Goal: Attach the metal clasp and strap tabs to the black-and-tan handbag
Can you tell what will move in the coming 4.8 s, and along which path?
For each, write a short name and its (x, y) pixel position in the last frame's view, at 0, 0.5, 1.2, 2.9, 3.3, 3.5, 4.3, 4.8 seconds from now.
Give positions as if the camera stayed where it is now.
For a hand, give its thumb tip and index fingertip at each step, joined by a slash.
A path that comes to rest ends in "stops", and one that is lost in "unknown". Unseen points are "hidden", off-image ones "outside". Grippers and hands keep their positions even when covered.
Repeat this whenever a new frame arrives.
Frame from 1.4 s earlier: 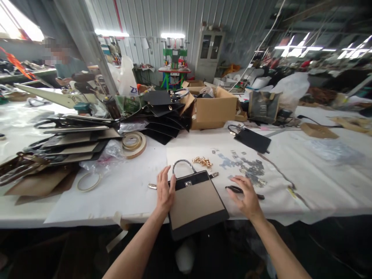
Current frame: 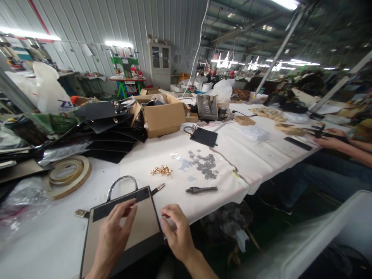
small strip of translucent tape: outside outside outside outside outside outside (80, 277) (151, 245)
left hand: (136, 209)/(135, 204) (160, 215)/(160, 215) (161, 214)/(160, 214) outside outside outside outside (138, 263)/(128, 277)
right hand: (167, 220)/(162, 212) (202, 190)/(200, 185) (204, 190)/(200, 185) outside outside outside (85, 256)/(82, 250) (144, 265)/(148, 250)

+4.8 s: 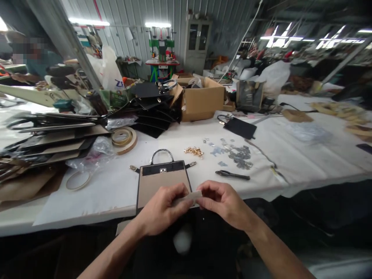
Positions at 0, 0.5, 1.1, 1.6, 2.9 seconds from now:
small strip of translucent tape: (194, 198) (212, 202) (198, 215) (187, 225) (163, 170)
left hand: (192, 201)/(183, 208) (207, 201)/(202, 212) (188, 232)/(183, 240) (181, 228)/(178, 234) (166, 188)/(169, 192)
right hand: (196, 204)/(196, 198) (216, 207)/(212, 182) (197, 226)/(199, 237) (186, 232)/(186, 224) (163, 170)/(160, 165)

